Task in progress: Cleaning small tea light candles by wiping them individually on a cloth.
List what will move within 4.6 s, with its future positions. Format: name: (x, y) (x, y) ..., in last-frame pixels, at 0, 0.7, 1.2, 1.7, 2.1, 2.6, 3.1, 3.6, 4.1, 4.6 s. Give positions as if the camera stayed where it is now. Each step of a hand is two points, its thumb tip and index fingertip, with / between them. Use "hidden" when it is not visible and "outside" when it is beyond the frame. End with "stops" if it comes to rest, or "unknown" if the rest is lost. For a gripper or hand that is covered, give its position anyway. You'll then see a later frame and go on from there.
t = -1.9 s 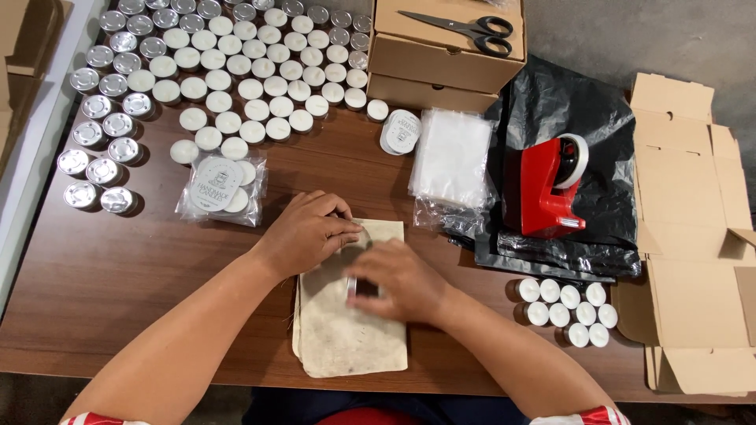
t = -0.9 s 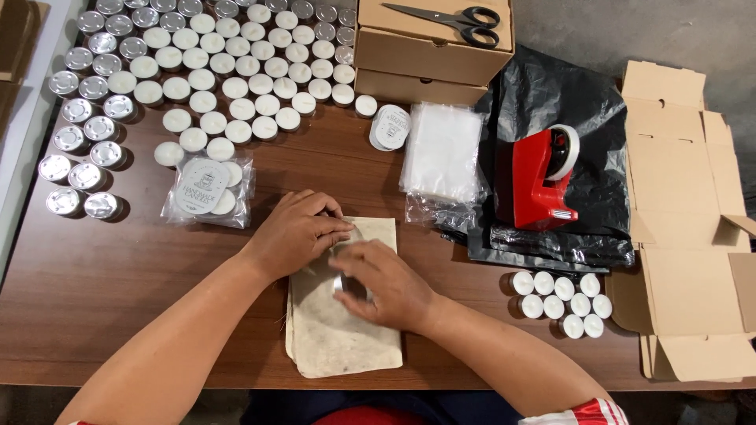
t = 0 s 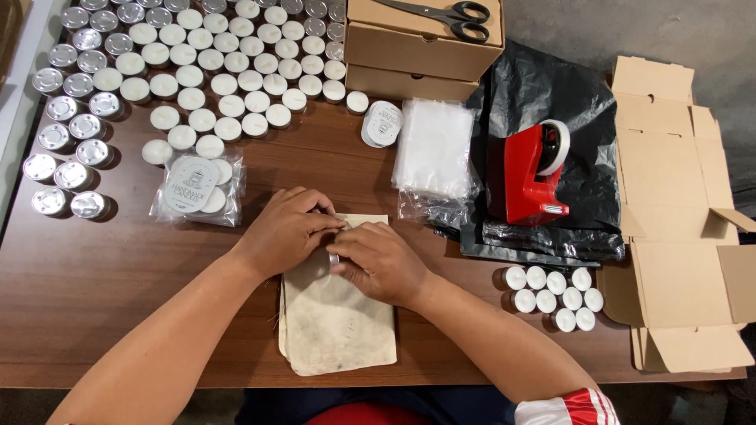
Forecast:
white tea light candle in metal cup: (334, 259) (336, 257) (340, 272) (336, 284) (337, 278) (336, 259) (338, 278) (338, 312) (334, 283) (398, 353)
right hand: (330, 266)/(329, 252) (326, 271)/(331, 244) (335, 271)/(329, 262) (328, 296)/(323, 274) (325, 293)/(326, 269) (332, 263)/(329, 251) (332, 280)/(325, 264) (332, 332)/(329, 306) (326, 298)/(327, 270) (391, 365)/(389, 342)

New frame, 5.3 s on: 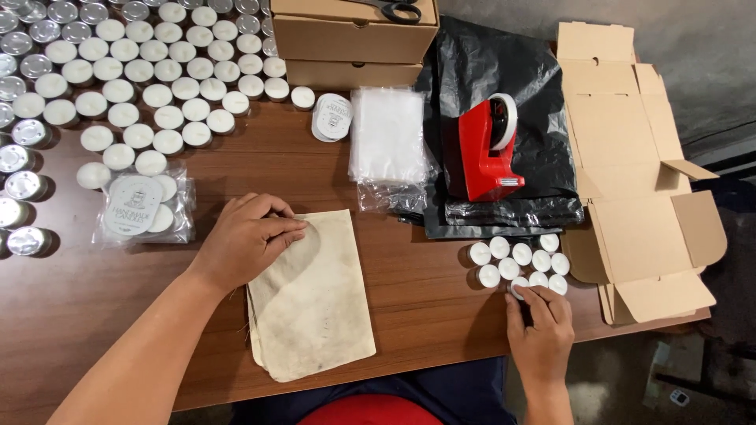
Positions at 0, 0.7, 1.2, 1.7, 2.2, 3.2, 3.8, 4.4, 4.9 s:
white tea light candle in metal cup: (302, 98) (302, 98) (294, 167) (305, 281) (309, 251) (301, 316) (303, 344) (322, 243) (317, 265)
left hand: (299, 236)/(304, 227) (286, 231)/(288, 231) (287, 230)/(287, 230) (288, 328)/(314, 223) (287, 334)/(308, 231) (290, 317)/(315, 216) (286, 324)/(314, 219) (287, 333)/(310, 218) (288, 236)/(293, 217)
right hand: (512, 296)/(518, 288) (332, 174)/(323, 150) (300, 177)/(305, 165) (306, 292)/(299, 273) (306, 264)/(304, 243) (298, 336)/(287, 314) (300, 353)/(305, 332) (319, 258)/(318, 236) (310, 278)/(305, 258)

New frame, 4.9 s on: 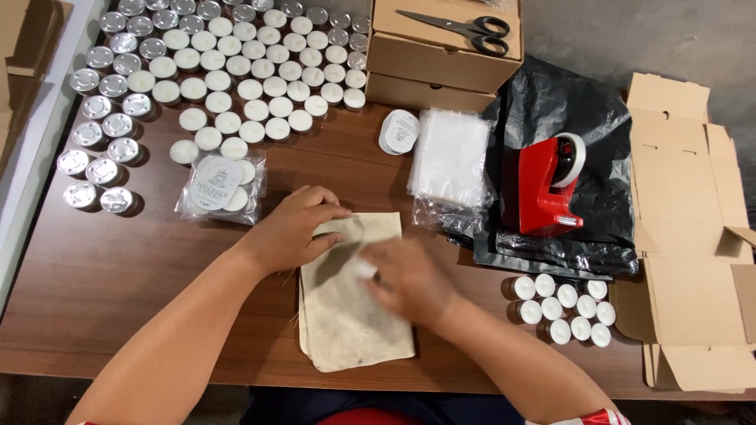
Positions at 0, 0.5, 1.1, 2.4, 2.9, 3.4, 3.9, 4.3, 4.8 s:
white tea light candle in metal cup: (366, 269) (353, 293) (356, 281) (351, 308) (360, 271) (358, 257) (358, 267) stops
left hand: (341, 237)/(349, 220) (343, 223)/(337, 220) (338, 215)/(332, 217) (345, 231)/(357, 218) (349, 229)/(356, 218) (346, 226)/(353, 221) stops
right hand: (355, 281)/(353, 261) (346, 308)/(341, 286) (351, 293)/(349, 274) (350, 323)/(340, 297) (351, 284)/(349, 258) (357, 265)/(354, 242) (351, 276)/(353, 257) (351, 275)/(351, 254) (349, 282)/(350, 257)

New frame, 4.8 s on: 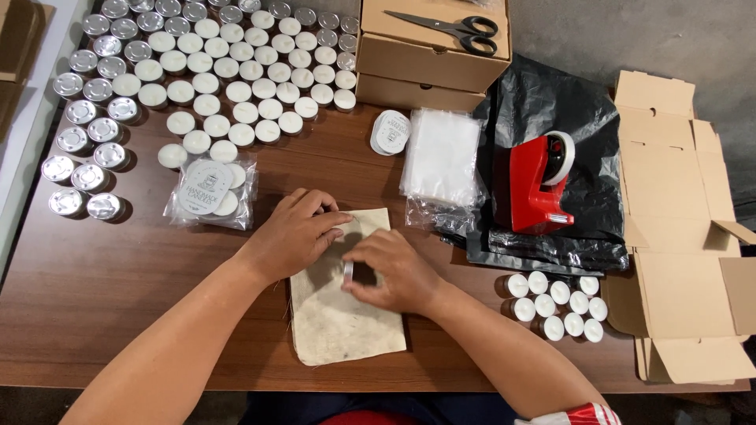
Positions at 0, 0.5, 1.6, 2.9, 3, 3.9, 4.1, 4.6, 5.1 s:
white tea light candle in metal cup: (348, 273) (350, 260) (350, 259) (346, 279) (344, 268) (345, 282) (345, 283) (346, 286) (346, 293)
right hand: (342, 284)/(343, 259) (342, 270)/(342, 248) (344, 268)/(339, 247) (343, 290)/(341, 267) (339, 279)/(335, 248) (339, 296)/(339, 269) (338, 296)/(334, 265) (341, 295)/(335, 272) (341, 308)/(340, 285)

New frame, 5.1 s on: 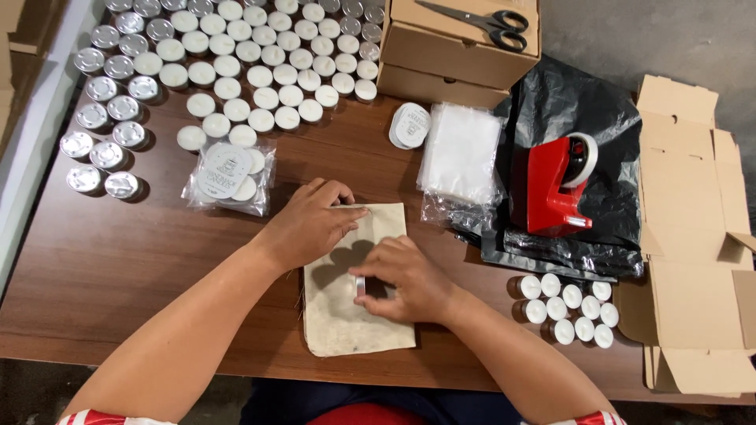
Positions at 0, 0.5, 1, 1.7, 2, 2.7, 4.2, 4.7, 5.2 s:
white tea light candle in metal cup: (360, 286) (360, 277) (361, 262) (359, 290) (365, 274) (357, 278) (363, 314) (367, 308) (370, 258)
right hand: (355, 300)/(355, 277) (350, 290)/(350, 265) (355, 272)/(356, 250) (353, 303)/(352, 280) (363, 271)/(352, 261) (354, 279)/(348, 268) (355, 332)/(355, 309) (358, 324)/(359, 301) (367, 268)/(361, 237)

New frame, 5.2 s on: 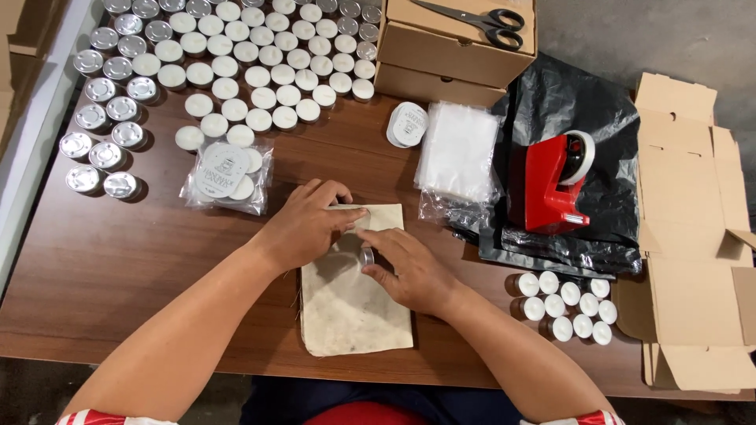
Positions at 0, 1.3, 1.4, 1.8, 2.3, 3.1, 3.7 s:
white tea light candle in metal cup: (366, 256) (363, 267) (362, 265) (355, 268) (355, 277) (387, 260) (432, 322)
left hand: (353, 224)/(362, 217) (353, 223)/(360, 217) (353, 224)/(361, 218) (339, 243)/(358, 220) (339, 243)/(359, 219) (351, 242)/(365, 216) (343, 242)/(361, 215)
right hand: (363, 266)/(357, 236) (358, 283)/(353, 256) (360, 278)/(357, 250) (348, 277)/(346, 259) (355, 287)/(345, 268) (405, 249)/(369, 255) (422, 337)/(436, 319)

